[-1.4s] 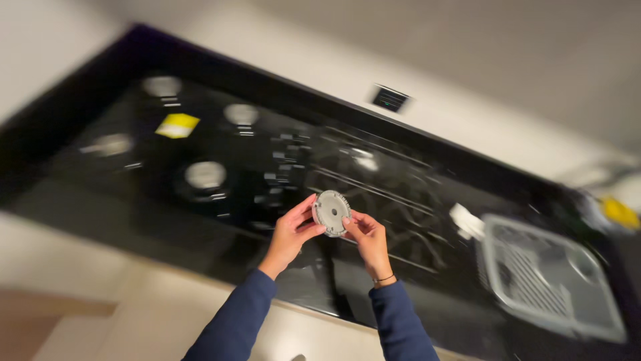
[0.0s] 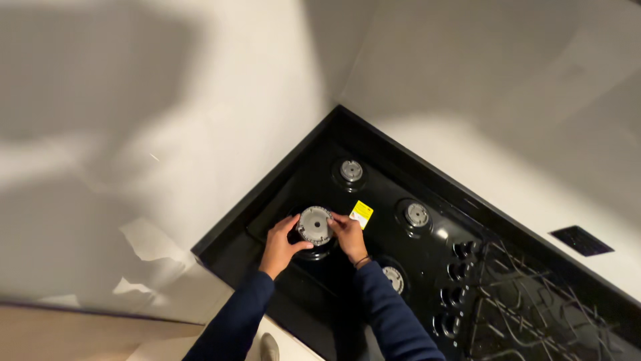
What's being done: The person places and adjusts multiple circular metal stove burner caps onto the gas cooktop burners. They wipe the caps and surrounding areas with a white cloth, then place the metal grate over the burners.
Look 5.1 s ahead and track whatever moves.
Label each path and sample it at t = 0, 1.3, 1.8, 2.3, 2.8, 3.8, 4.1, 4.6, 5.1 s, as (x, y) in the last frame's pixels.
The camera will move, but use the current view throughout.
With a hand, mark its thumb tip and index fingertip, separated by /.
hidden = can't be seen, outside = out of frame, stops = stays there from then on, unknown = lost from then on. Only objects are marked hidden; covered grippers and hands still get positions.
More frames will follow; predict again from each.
left hand: (313, 245)/(298, 213) (307, 244)/(298, 213) (307, 245)/(297, 215) (306, 244)/(298, 216) (305, 245)/(297, 216) (319, 241)/(310, 197) (344, 248)/(342, 219) (456, 350)/(462, 333) outside
right hand: (326, 219)/(329, 213) (326, 222)/(331, 220) (324, 220)/(330, 217) (326, 219)/(330, 216) (324, 219)/(330, 217) (341, 227)/(354, 220) (381, 256)/(392, 250) outside outside

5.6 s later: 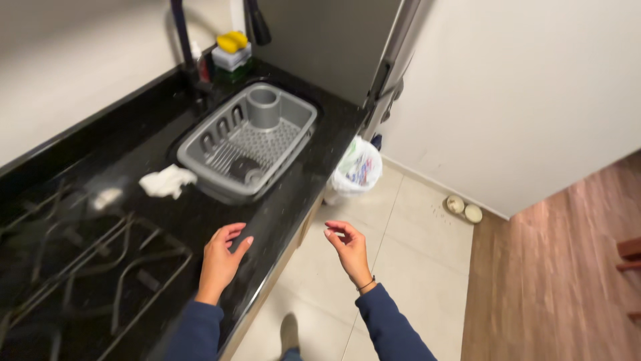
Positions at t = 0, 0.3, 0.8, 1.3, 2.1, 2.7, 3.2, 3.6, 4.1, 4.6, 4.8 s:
medium black burner cap: hidden hidden hidden hidden (240, 157) (190, 204) (169, 234) (152, 250) (139, 240) (130, 255) (126, 278)
white cloth: (167, 182) (167, 182) (167, 182) (167, 182) (167, 182) (167, 182) (157, 186) (144, 219) (150, 209) (165, 225) (149, 264)
left hand: (249, 241)/(243, 229) (252, 186)/(247, 179) (247, 184)/(242, 181) (243, 189)/(240, 189) (221, 143)/(223, 151) (162, 206)/(182, 188) (144, 240)/(164, 214) (128, 253)/(134, 230) (114, 256)/(117, 223) (111, 276)/(117, 243) (102, 294)/(106, 255)
right hand: (326, 232)/(326, 225) (334, 172)/(335, 165) (265, 163)/(263, 157) (259, 182)/(258, 179) (243, 154)/(239, 150) (195, 199)/(188, 195) (166, 189)/(155, 187) (167, 230)/(142, 234) (145, 216)/(130, 222) (143, 257)/(112, 257) (155, 264)/(117, 264)

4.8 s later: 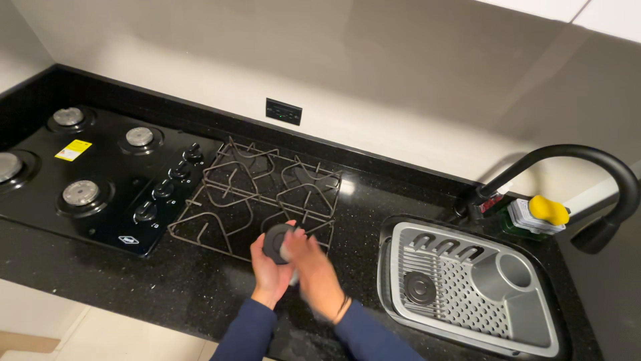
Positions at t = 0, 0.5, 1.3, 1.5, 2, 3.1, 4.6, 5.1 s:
medium black burner cap: (279, 244) (269, 244) (220, 293) (213, 293) (186, 324) (23, 192) (81, 185) (86, 187)
white cloth: (290, 256) (288, 276) (231, 271) (238, 302) (228, 311) (71, 221) (100, 192) (94, 186)
left hand: (265, 236)/(292, 223) (250, 238)/(275, 224) (202, 279)/(228, 253) (186, 299)/(217, 265) (157, 320)/(193, 291) outside outside outside/(15, 140)
right hand: (292, 259)/(284, 236) (296, 264)/(282, 244) (236, 302)/(218, 289) (244, 322)/(224, 318) (205, 352)/(189, 287) (18, 216)/(40, 184) (64, 198)/(103, 173) (52, 188)/(106, 162)

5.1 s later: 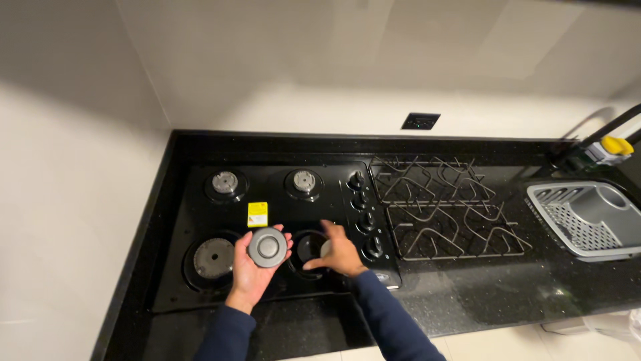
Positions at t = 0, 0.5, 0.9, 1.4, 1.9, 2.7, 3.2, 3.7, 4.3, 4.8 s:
small black burner cap: (267, 248) (253, 237) (248, 218) (249, 229) (238, 233) (227, 179) (223, 182) (221, 185) stops
white cloth: (325, 249) (275, 231) (268, 237) (259, 222) (248, 241) (245, 183) (242, 188) (241, 192) (247, 172) (362, 238)
left hand: (251, 234)/(280, 228) (247, 222)/(270, 215) (232, 208)/(265, 202) (232, 213)/(259, 204) (218, 221)/(249, 215) (180, 217)/(213, 211) (203, 240)/(211, 237) (201, 243)/(210, 240) (217, 228)/(221, 222) (356, 231)/(352, 222)
right hand: (306, 263)/(324, 222) (269, 248)/(253, 235) (261, 234)/(260, 234) (266, 230)/(252, 212) (255, 243)/(241, 231) (227, 197)/(234, 171) (223, 192)/(234, 168) (222, 196)/(233, 173) (248, 161)/(254, 166) (362, 219)/(359, 221)

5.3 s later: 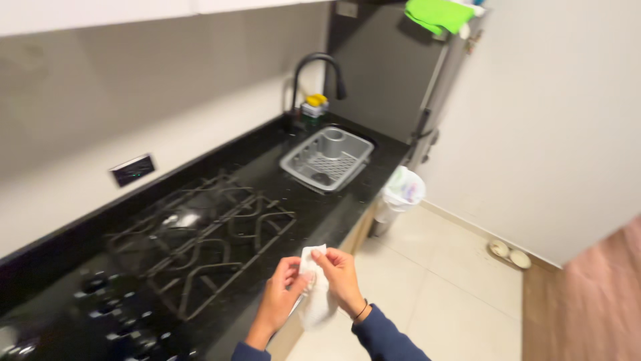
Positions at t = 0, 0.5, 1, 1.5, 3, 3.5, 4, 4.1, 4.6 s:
small black burner cap: (322, 178) (322, 178) (322, 178) (323, 180) (324, 136) (312, 125) (304, 140) (298, 142) (272, 185)
white cloth: (314, 284) (362, 223) (370, 186) (374, 169) (349, 132) (327, 120) (305, 132) (305, 140) (301, 179)
left hand: (308, 277)/(305, 266) (370, 225)/(358, 219) (354, 174)/(346, 171) (325, 182)/(318, 177) (322, 129)/(323, 130) (305, 121)/(301, 116) (299, 136)/(289, 129) (295, 141)/(284, 135) (270, 185)/(252, 175)
right hand: (312, 253)/(313, 265) (374, 221)/(376, 217) (382, 172)/(372, 174) (375, 159)/(375, 167) (356, 120)/(350, 121) (331, 126)/(320, 125) (311, 142)/(297, 139) (311, 151)/(298, 149) (301, 177)/(280, 183)

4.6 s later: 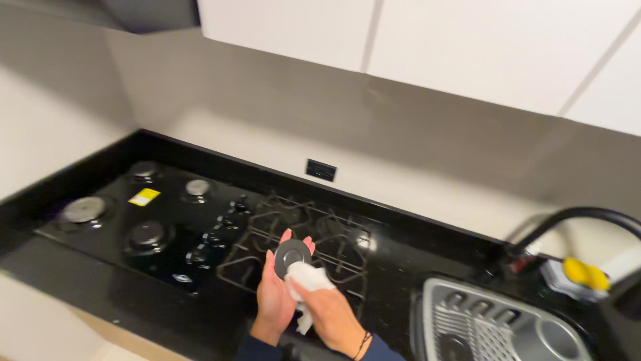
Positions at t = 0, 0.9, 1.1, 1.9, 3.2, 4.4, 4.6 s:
small black burner cap: (292, 259) (98, 293) (98, 283) (155, 215) (202, 188) (178, 179) (178, 179)
white cloth: (307, 286) (160, 307) (140, 308) (175, 235) (197, 238) (212, 235) (233, 267)
left hand: (271, 252)/(291, 233) (53, 288)/(108, 264) (51, 279)/(102, 257) (156, 232)/(155, 202) (204, 195)/(202, 181) (215, 204)/(222, 204) (239, 252)/(241, 255)
right hand: (300, 282)/(290, 264) (152, 288)/(147, 270) (121, 282)/(127, 289) (166, 215)/(163, 221) (208, 218)/(205, 219) (214, 226)/(221, 225) (246, 253)/(245, 261)

